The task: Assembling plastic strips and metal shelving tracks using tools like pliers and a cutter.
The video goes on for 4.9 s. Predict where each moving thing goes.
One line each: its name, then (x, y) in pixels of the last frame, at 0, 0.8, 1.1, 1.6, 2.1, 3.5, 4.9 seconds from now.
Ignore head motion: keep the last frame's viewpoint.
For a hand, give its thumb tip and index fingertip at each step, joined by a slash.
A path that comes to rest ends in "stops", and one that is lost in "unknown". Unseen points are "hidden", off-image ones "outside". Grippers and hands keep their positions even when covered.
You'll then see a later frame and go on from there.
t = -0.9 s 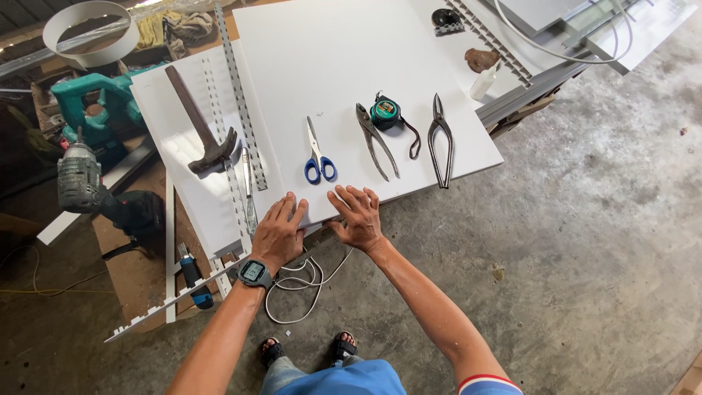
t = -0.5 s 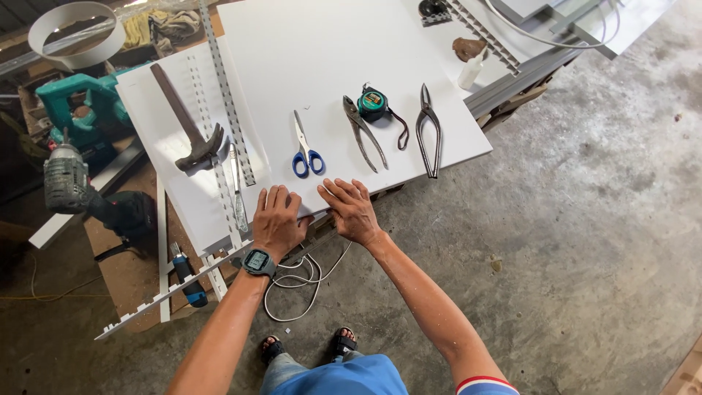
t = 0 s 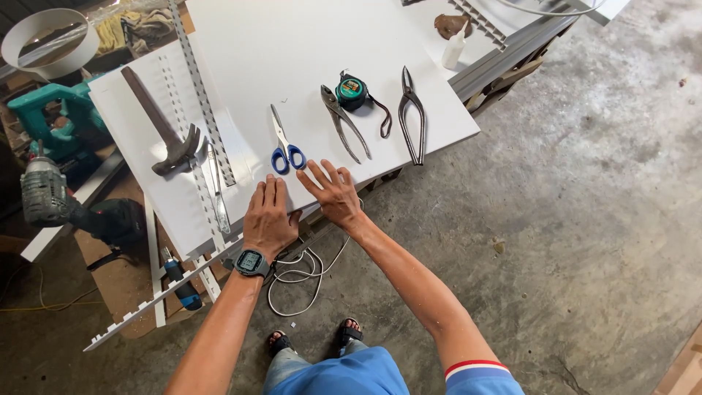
small white glue bottle: (453, 50) (453, 50) (453, 50) (453, 50) (453, 50) (453, 50) (256, 291)
left hand: (298, 214)/(277, 179) (304, 216)/(280, 181) (305, 214)/(281, 183) (299, 217)/(282, 183) (278, 223)/(261, 189) (275, 256)/(261, 224) (301, 314)/(309, 315)
right hand: (328, 187)/(299, 171) (325, 191)/(304, 175) (325, 191)/(304, 176) (329, 195)/(305, 176) (294, 214)/(309, 172) (315, 213)/(319, 185) (260, 301)/(260, 287)

